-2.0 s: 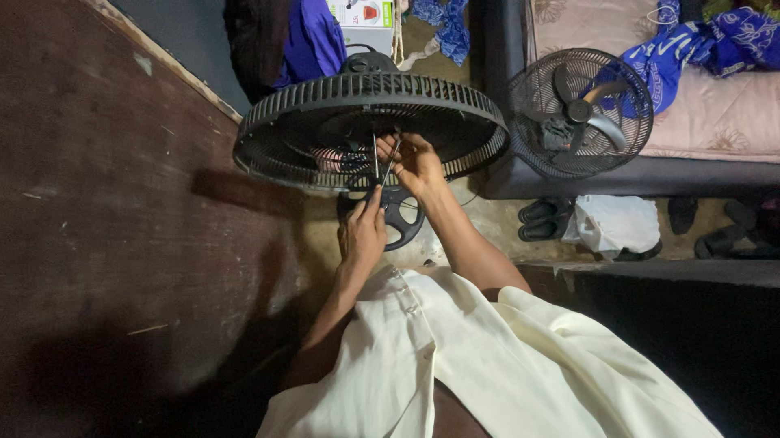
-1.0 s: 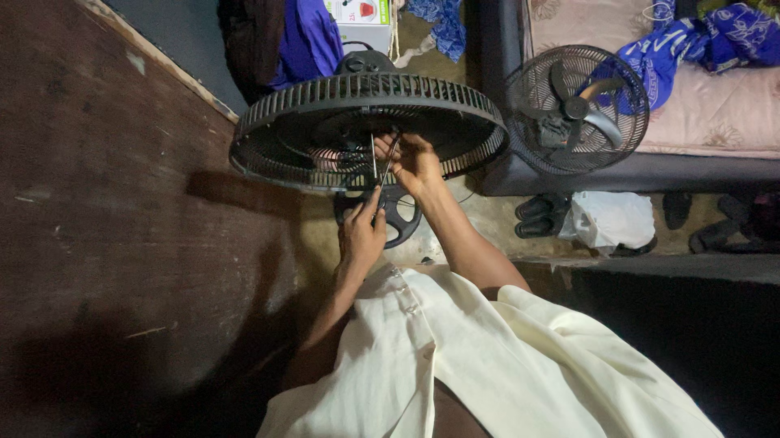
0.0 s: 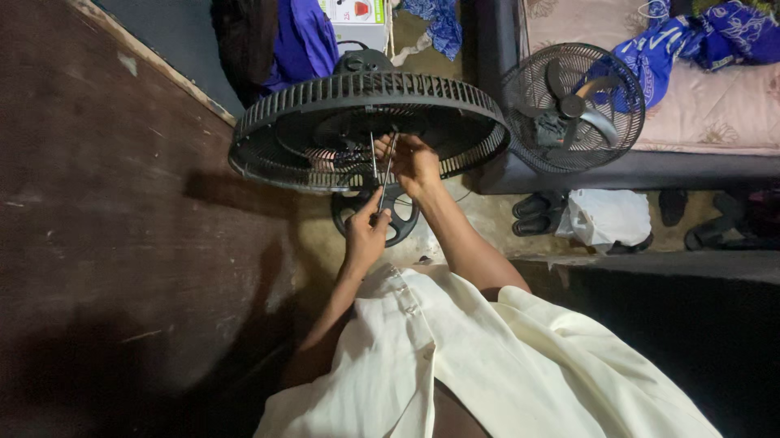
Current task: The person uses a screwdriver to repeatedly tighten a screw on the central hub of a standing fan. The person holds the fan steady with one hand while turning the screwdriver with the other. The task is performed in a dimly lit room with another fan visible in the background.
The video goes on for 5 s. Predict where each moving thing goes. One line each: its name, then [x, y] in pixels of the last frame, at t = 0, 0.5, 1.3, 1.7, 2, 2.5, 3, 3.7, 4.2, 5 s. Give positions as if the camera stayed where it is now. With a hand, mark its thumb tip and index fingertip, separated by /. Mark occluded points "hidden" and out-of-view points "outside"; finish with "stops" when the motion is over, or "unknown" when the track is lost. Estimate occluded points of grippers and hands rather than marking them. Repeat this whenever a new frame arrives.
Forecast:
black-handled screwdriver: [384, 189] [384, 190] [387, 195] [384, 185] [377, 182] [389, 201] [392, 200] [395, 202] [396, 200] [403, 199]
left hand: [388, 212]/[382, 188] [386, 212]/[383, 189] [387, 210]/[389, 188] [386, 209]/[379, 185] [377, 208]/[375, 183] [384, 214]/[395, 205] [394, 213]/[394, 201] [389, 216]/[390, 205] [400, 210]/[393, 202] [394, 208]/[409, 206]

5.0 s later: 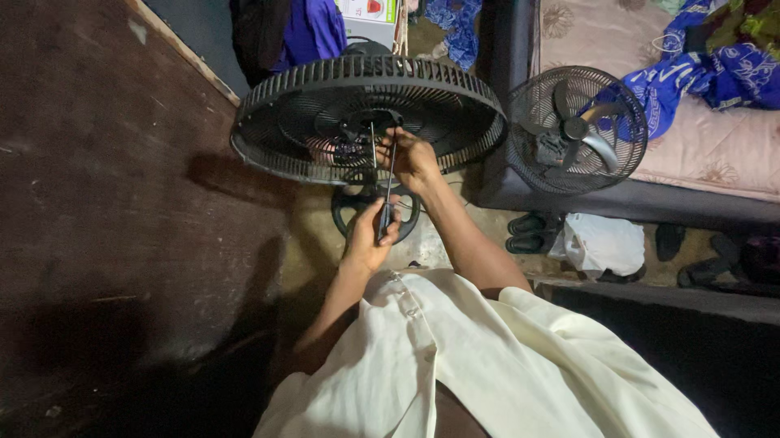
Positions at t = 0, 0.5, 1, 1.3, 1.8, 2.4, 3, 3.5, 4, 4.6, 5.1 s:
black-handled screwdriver: [389, 192] [384, 192] [384, 191] [374, 185] [349, 215] [293, 210] [326, 204] [336, 205] [341, 205] [364, 209] [363, 207]
black standing fan with rear guard: [368, 118] [370, 116] [368, 115] [370, 113] [362, 125] [372, 116] [373, 116] [356, 115] [345, 128] [368, 125] [369, 126]
left hand: [379, 200]/[394, 200] [389, 204]/[380, 193] [378, 200]/[387, 192] [376, 200]/[371, 187] [345, 241]/[344, 224] [280, 229]/[280, 208] [331, 207]/[327, 202] [338, 215]/[338, 215] [342, 214]/[344, 216] [363, 214]/[370, 212] [364, 214]/[368, 211]
right hand: [401, 132]/[389, 130] [394, 134]/[386, 133] [398, 134]/[384, 130] [398, 129]/[382, 132] [400, 130]/[375, 142] [382, 170]/[391, 175] [383, 145]/[375, 163] [367, 149]/[357, 166] [360, 159]/[357, 177] [420, 180]/[415, 184] [419, 205]/[415, 211]

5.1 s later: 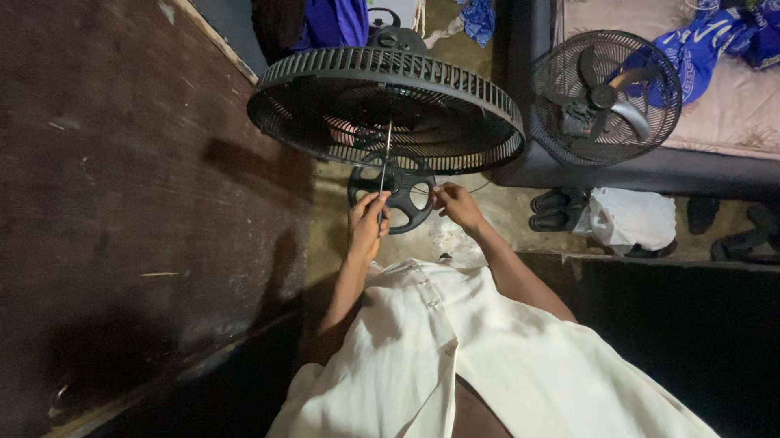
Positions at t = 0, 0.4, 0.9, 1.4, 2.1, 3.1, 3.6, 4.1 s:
black-handled screwdriver: [381, 192] [379, 189] [379, 186] [375, 187] [373, 186] [374, 186] [371, 188] [366, 186]
left hand: [383, 199]/[387, 197] [381, 199]/[385, 198] [381, 198]/[383, 195] [378, 200]/[375, 194] [377, 197]/[372, 191] [374, 203]/[370, 187] [365, 199]/[370, 188] [364, 201]/[363, 188]
right hand: [437, 189]/[433, 195] [439, 189]/[437, 196] [432, 177]/[429, 187] [415, 148]/[413, 153] [410, 131]/[419, 134] [407, 132]/[414, 131] [408, 132]/[414, 136] [408, 136]/[407, 144]

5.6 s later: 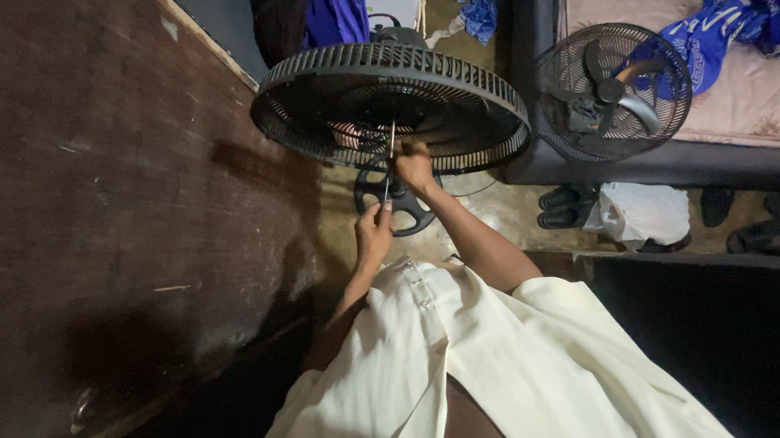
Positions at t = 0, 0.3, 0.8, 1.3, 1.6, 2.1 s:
left hand: [388, 205]/[392, 207] [378, 204]/[368, 193] [375, 208]/[385, 202] stops

